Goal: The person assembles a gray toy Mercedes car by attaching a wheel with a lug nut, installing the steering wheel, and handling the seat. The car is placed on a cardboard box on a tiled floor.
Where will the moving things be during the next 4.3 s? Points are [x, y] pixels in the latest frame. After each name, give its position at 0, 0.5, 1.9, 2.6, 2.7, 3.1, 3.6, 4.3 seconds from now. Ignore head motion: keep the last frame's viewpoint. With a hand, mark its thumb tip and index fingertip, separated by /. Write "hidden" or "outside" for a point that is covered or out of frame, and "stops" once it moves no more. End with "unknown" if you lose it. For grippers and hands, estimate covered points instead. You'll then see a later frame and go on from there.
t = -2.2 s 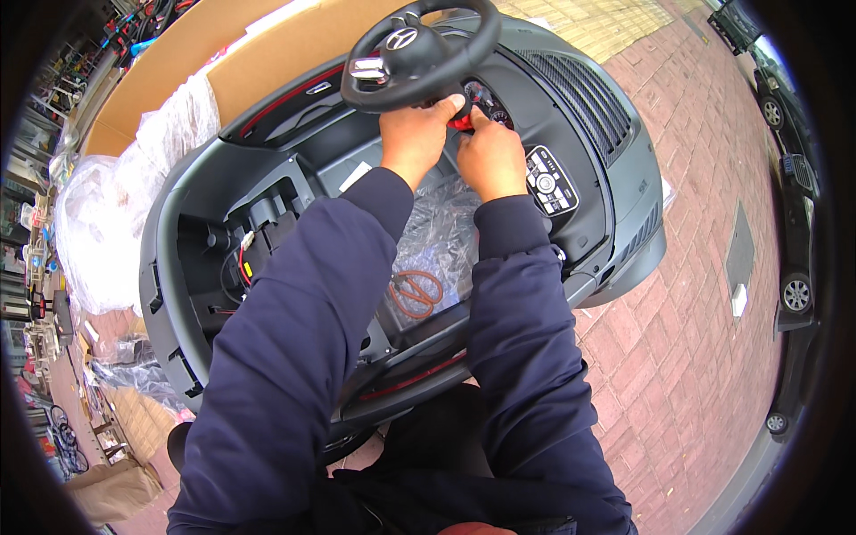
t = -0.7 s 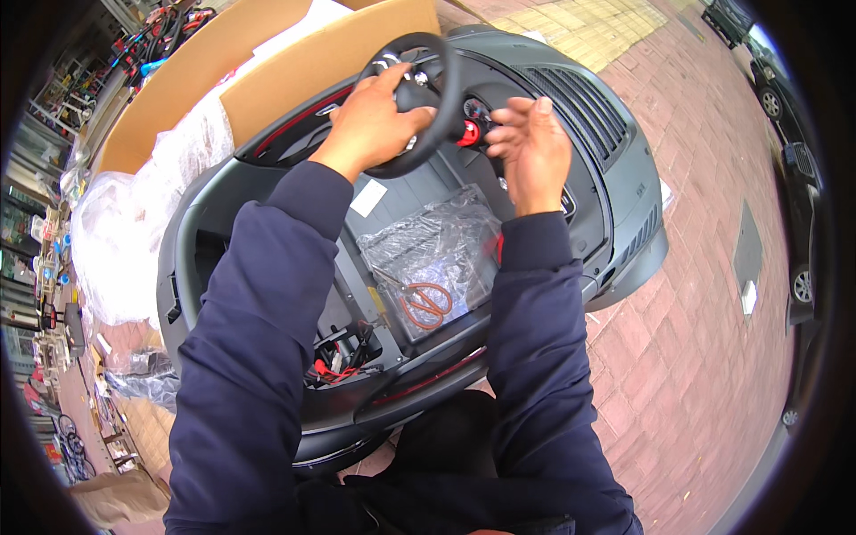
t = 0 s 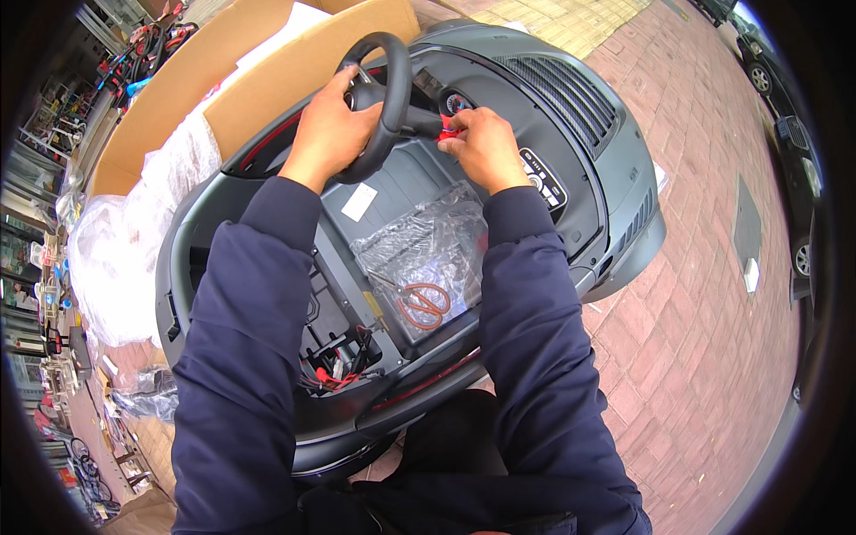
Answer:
black toy steering wheel: [370, 106] [375, 106] [392, 107] [398, 120] [396, 120] [387, 119] [383, 120] [391, 120]
left hand: [397, 106]/[349, 72] [400, 111]/[353, 76] [419, 120]/[382, 78] [424, 139]/[389, 84] [419, 141]/[388, 83] [408, 129]/[377, 81] [404, 127]/[359, 80] [414, 145]/[385, 73]
right hand: [449, 140]/[454, 129] [459, 129]/[459, 122] [451, 137]/[444, 119] [465, 144]/[461, 118] [462, 144]/[459, 114] [452, 139]/[444, 117] [451, 137]/[439, 113] [452, 124]/[447, 119]

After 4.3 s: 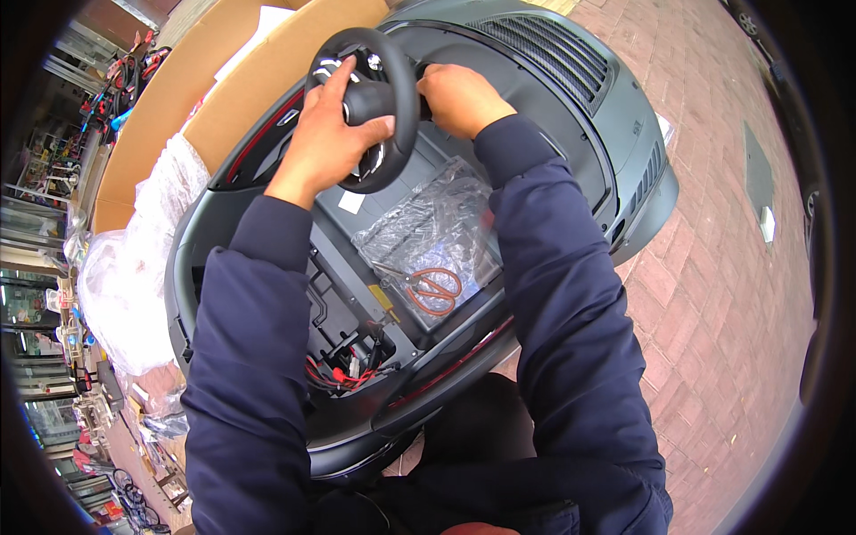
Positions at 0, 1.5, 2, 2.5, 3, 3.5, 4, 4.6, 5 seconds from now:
black toy steering wheel: [362, 107] [380, 106] stops
left hand: [392, 129]/[350, 60] [404, 114]/[370, 68] [410, 114]/[371, 69] [406, 112]/[374, 73] [285, 270]/[273, 220] [223, 335]/[217, 318] [216, 338]/[214, 329] [213, 338]/[212, 330] unknown
right hand: [434, 100]/[428, 96] [658, 148]/[675, 154] [673, 190]/[654, 195] [674, 194]/[659, 198] [667, 177]/[678, 185] [522, 217]/[527, 213] [532, 187]/[539, 181] [539, 172]/[549, 153] [549, 185]/[564, 174]

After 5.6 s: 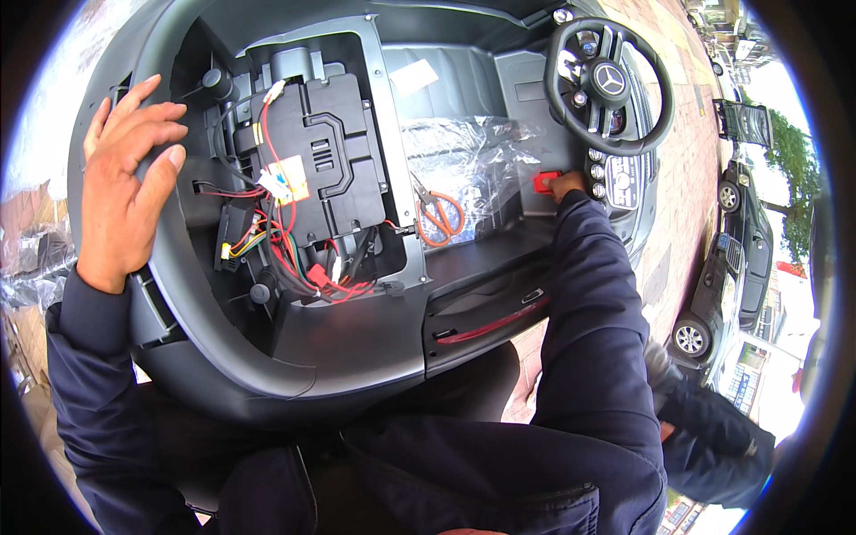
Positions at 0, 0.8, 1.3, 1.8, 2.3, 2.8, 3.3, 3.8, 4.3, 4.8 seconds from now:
right hand: [542, 182]/[555, 181] [555, 170]/[554, 169] [554, 174]/[549, 170] [555, 173]/[552, 171] [542, 165]/[545, 165] [541, 166]/[549, 166] [534, 173]/[557, 172] [538, 175]/[561, 167] [533, 177]/[550, 175] [541, 206]/[553, 198]

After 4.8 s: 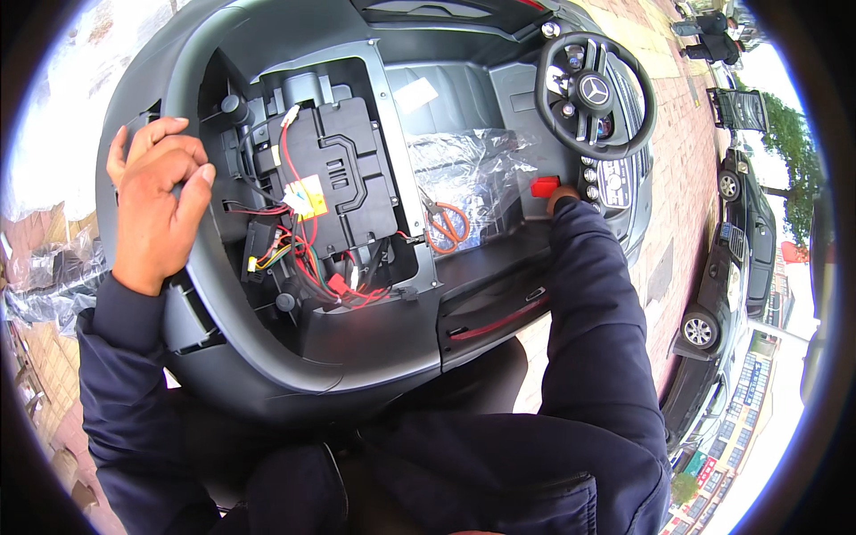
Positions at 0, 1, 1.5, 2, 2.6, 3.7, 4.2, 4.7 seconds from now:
plastic-wrapped gray spoiler: [53, 292] [53, 292] [53, 292] [56, 292] [17, 305] hidden hidden hidden
left hand: [200, 173]/[192, 181] [142, 361]/[147, 361] [118, 272]/[109, 261] [127, 253]/[131, 242] [107, 255]/[109, 248] [44, 285]/[39, 274] unknown
right hand: [541, 210]/[553, 202] [392, 277]/[402, 275] [381, 291]/[373, 284] [380, 290]/[384, 287] [274, 360]/[283, 316] [271, 342]/[283, 303] [190, 517]/[138, 126] [358, 484]/[346, 494]

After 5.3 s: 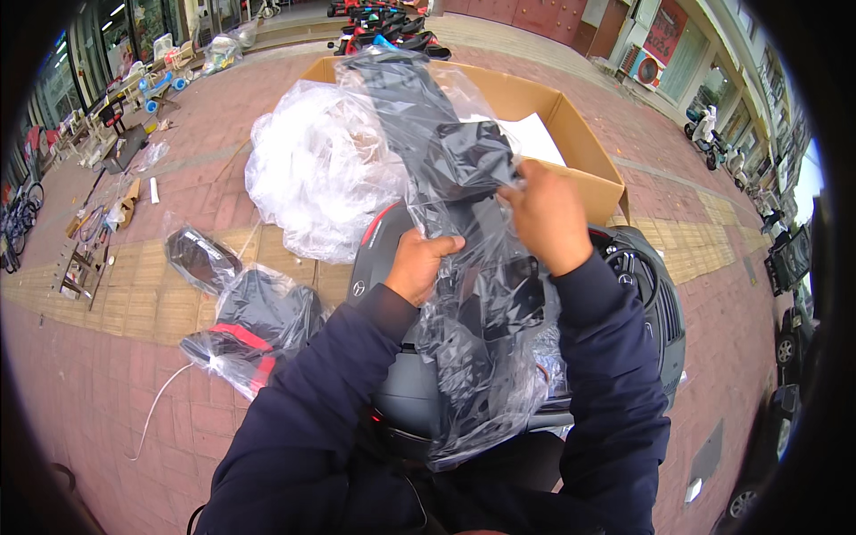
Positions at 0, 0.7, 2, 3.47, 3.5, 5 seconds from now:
plastic-wrapped gray spoiler: [468, 247] [487, 278] [484, 312] [483, 303] [482, 302] [464, 285]
left hand: [458, 239]/[461, 228] [473, 274]/[484, 254] [515, 188]/[500, 203] [481, 233]/[457, 182] [480, 230]/[461, 186] [451, 202]/[456, 200]
right hand: [504, 197]/[521, 179] [539, 206]/[552, 184] [549, 197]/[557, 207] [507, 225]/[502, 225] [506, 224]/[501, 224] [490, 216]/[484, 219]

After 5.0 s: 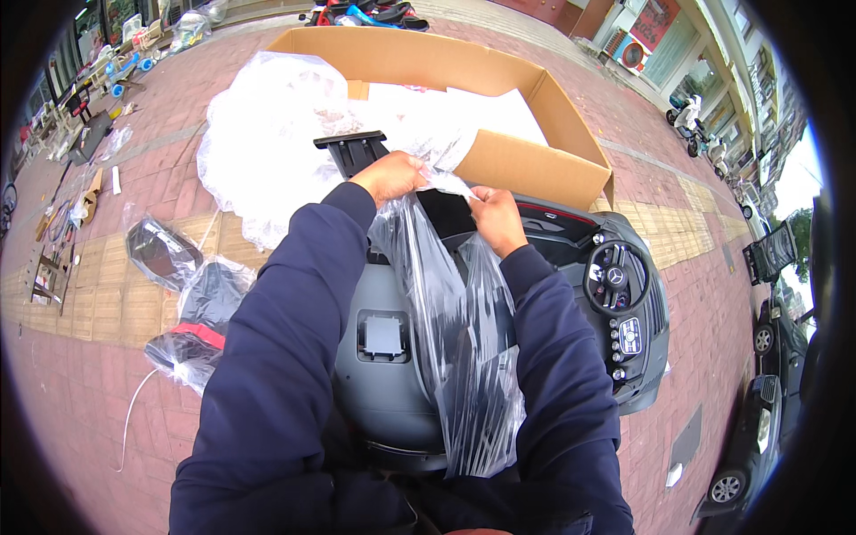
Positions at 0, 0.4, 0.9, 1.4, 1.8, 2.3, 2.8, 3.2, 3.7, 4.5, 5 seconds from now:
plastic-wrapped gray spoiler: [439, 281] [443, 293] [457, 312] [452, 319] [441, 314] [444, 317] [433, 312] [436, 263] [372, 226] [306, 303] [335, 298]
left hand: [425, 186]/[431, 184] [400, 204]/[415, 193] [457, 337]/[457, 287] [447, 352]/[413, 318] [415, 337]/[384, 317] [441, 326]/[436, 314] [420, 304]/[376, 251] [366, 175]/[405, 185] [348, 186]/[353, 180] [258, 282]/[279, 297] [300, 251]/[304, 273]
right hand: [469, 203]/[462, 205] [462, 236]/[456, 240] [506, 345]/[506, 304] [470, 383]/[495, 359] [519, 358]/[536, 365] [510, 313]/[507, 314] [506, 331]/[477, 313] [535, 264]/[496, 249] [457, 274]/[423, 271] [324, 413]/[354, 402] [339, 366]/[367, 369]

